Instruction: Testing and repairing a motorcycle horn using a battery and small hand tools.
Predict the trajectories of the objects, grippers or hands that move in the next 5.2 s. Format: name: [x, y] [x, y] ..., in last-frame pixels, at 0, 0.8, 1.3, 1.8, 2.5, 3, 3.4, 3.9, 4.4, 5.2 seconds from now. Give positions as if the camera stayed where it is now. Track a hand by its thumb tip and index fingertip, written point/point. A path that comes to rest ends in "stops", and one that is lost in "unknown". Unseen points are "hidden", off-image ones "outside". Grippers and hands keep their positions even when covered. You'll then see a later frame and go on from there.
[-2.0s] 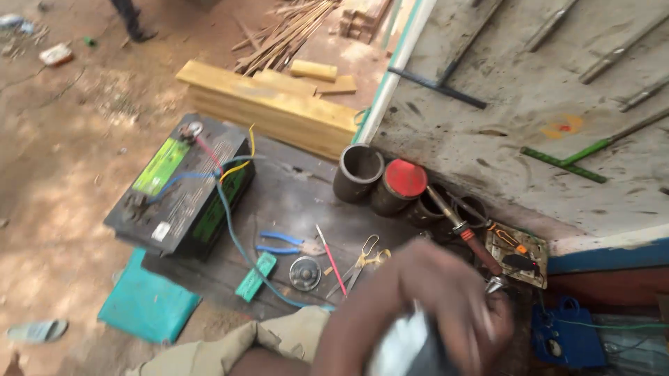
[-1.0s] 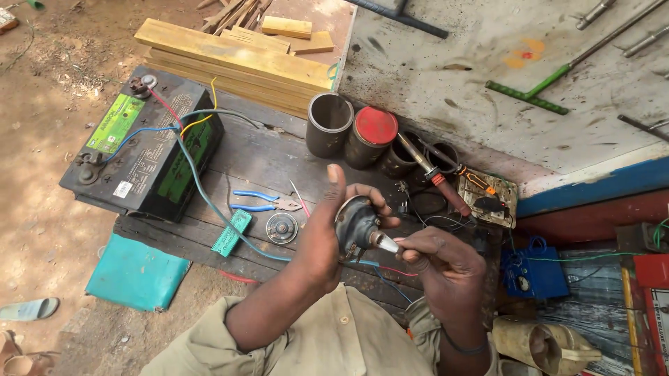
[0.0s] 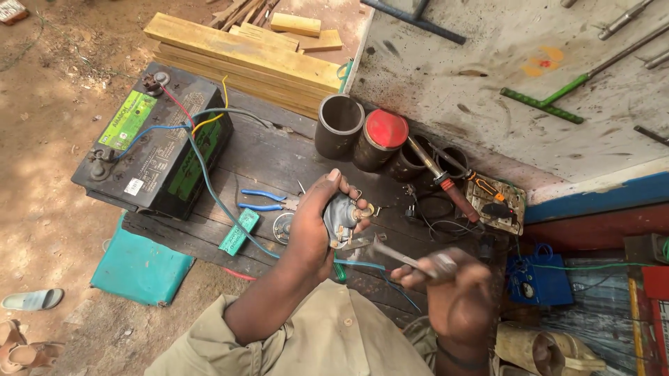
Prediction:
round metal motorcycle horn: [341, 219] [347, 228] [359, 251] [361, 255] [325, 197] [354, 258] [234, 181] [330, 253] [318, 282] hidden
silver offset ring wrench: [403, 258] [417, 262] [420, 269] [421, 266] [374, 236] [414, 239] [295, 195] [393, 230] [346, 280] hidden
left hand: [331, 173]/[344, 188] [351, 176]/[359, 203] [378, 198]/[379, 230] [384, 207]/[382, 241] [320, 155]/[333, 171] [371, 252]/[365, 250] [241, 169]/[240, 164] [344, 255]/[337, 246] [327, 286]/[317, 275] [347, 270]/[349, 267]
right hand: [464, 265]/[431, 261] [433, 270]/[410, 291] [442, 266]/[454, 285] [448, 252]/[455, 252] [380, 270]/[398, 244] [431, 152]/[435, 150] [325, 212]/[321, 202] [426, 171]/[413, 176] [340, 241]/[344, 240] unknown

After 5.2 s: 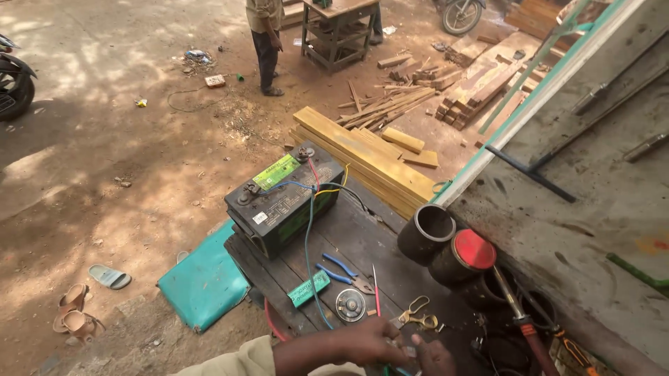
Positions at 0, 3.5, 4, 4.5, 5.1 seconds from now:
round metal motorcycle horn: hidden [322, 293] [361, 319] [353, 302] [323, 200]
left hand: [401, 357]/[401, 356] [316, 271]/[323, 272] [364, 319]/[373, 300] [354, 300]/[362, 294] [318, 199]/[324, 187]

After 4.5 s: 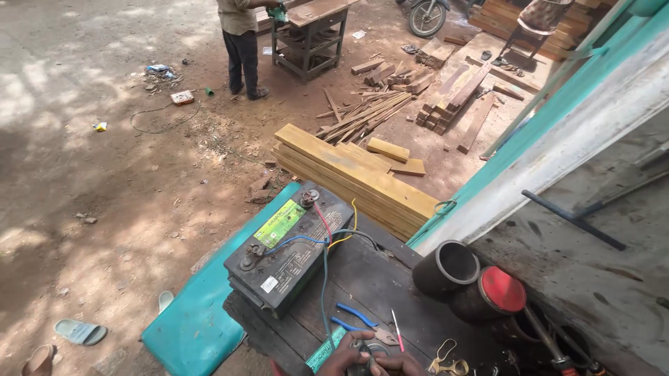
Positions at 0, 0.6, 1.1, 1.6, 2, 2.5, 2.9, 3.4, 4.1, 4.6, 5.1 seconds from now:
round metal motorcycle horn: [362, 361] [331, 276] [353, 345] [379, 344] [406, 359] outside outside outside outside outside [428, 356]
left hand: [363, 360]/[371, 349] [326, 278]/[329, 255] [346, 323]/[359, 323] [373, 321]/[381, 320] [395, 341]/[400, 335] outside outside outside outside outside [417, 354]/[412, 335]

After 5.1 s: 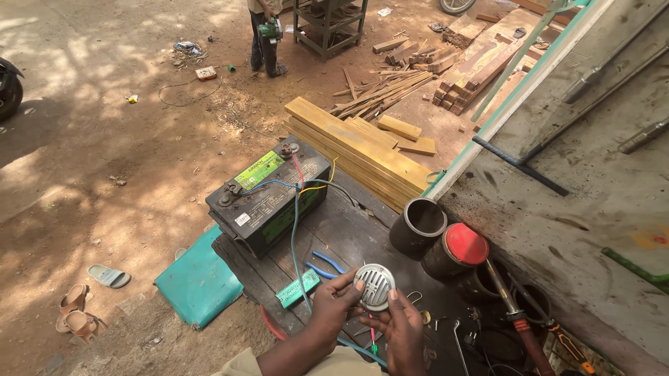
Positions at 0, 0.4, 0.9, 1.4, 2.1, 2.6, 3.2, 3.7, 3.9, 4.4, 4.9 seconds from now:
round metal motorcycle horn: [374, 287] [381, 285] [387, 292] [412, 322] [356, 304] [314, 313] [368, 335] [369, 338] [367, 337] [366, 342] [368, 358]
left hand: [361, 282]/[364, 270] [362, 275]/[371, 273] [377, 278]/[389, 291] [401, 352]/[414, 303] [320, 305]/[350, 286] [284, 278]/[328, 297] [363, 297]/[393, 330] [366, 301]/[392, 332] [365, 301]/[391, 333] [362, 305]/[382, 337] [377, 319]/[375, 350]
right hand: [396, 291]/[375, 289] [408, 289]/[384, 285] [416, 292]/[393, 293] [452, 318]/[419, 314] [469, 356]/[448, 314] [412, 357]/[418, 353] [434, 337]/[433, 328] [417, 353]/[415, 340] [409, 354]/[421, 332] [420, 351]/[422, 325] [408, 364]/[402, 343]

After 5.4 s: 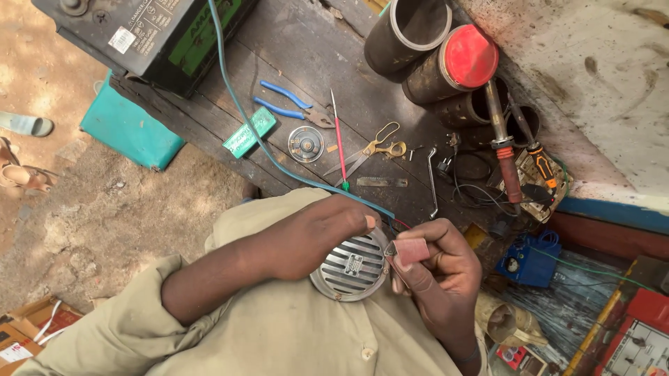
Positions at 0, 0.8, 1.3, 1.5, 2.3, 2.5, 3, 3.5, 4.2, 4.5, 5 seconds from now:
round metal motorcycle horn: [350, 264] [352, 262] [352, 259] [352, 262] [348, 261] [352, 259] [349, 255] [360, 280] stops
folded piece of red sandpaper: [409, 251] [406, 268] [405, 263] [407, 267] [400, 257] [423, 244] [417, 255] [433, 283] [424, 270] [423, 259] [422, 274]
left hand: [358, 235]/[373, 223] [361, 225]/[371, 227] [362, 223]/[373, 227] [364, 221]/[373, 232] [363, 220]/[364, 242] [365, 216]/[360, 245] [363, 209]/[366, 245] [377, 224]/[389, 267] [358, 199]/[379, 257] [355, 194]/[375, 255] [359, 211]/[384, 230]
right hand: [404, 258]/[402, 242] [401, 266]/[407, 256] [394, 266]/[403, 261] [399, 267]/[406, 259] [395, 263]/[401, 255] [423, 249]/[415, 236] [426, 253]/[415, 246] [424, 280]/[412, 251] [409, 274]/[403, 257] [398, 267]/[406, 243] [404, 271]/[406, 255]

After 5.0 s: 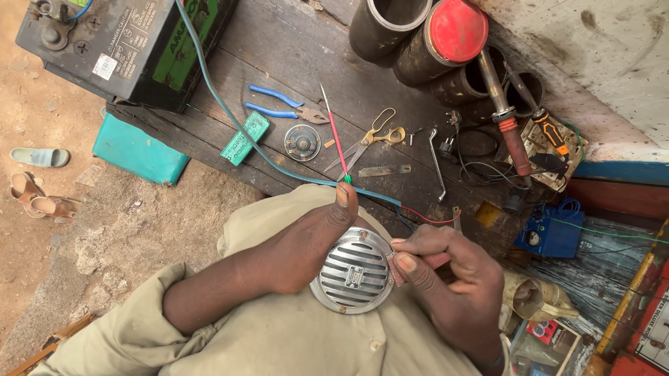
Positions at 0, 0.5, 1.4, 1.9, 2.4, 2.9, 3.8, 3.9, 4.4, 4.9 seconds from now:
round metal motorcycle horn: [353, 272] [355, 278] [350, 285] [357, 291] [361, 288] [364, 288] [362, 278] [364, 278] [368, 282] [360, 284]
folded piece of red sandpaper: [416, 263] [410, 247] [409, 263] [422, 272] [425, 261] [423, 259] [435, 278] [436, 277] [428, 282] [427, 284]
left hand: [343, 205]/[377, 220] [361, 241]/[384, 214] [357, 264]/[385, 215] [367, 272]/[398, 226] [375, 267]/[404, 224] [378, 255]/[404, 218] [375, 210]/[359, 250] [378, 216]/[372, 241] [380, 252]/[411, 214] [376, 245]/[406, 214]
right hand: [397, 261]/[398, 245] [380, 245]/[386, 237] [384, 258]/[384, 249] [393, 261]/[398, 256] [390, 255]/[396, 252] [393, 254]/[396, 248] [402, 277]/[403, 269] [403, 276]/[411, 271] [406, 288]/[431, 284] [405, 285]/[422, 284]

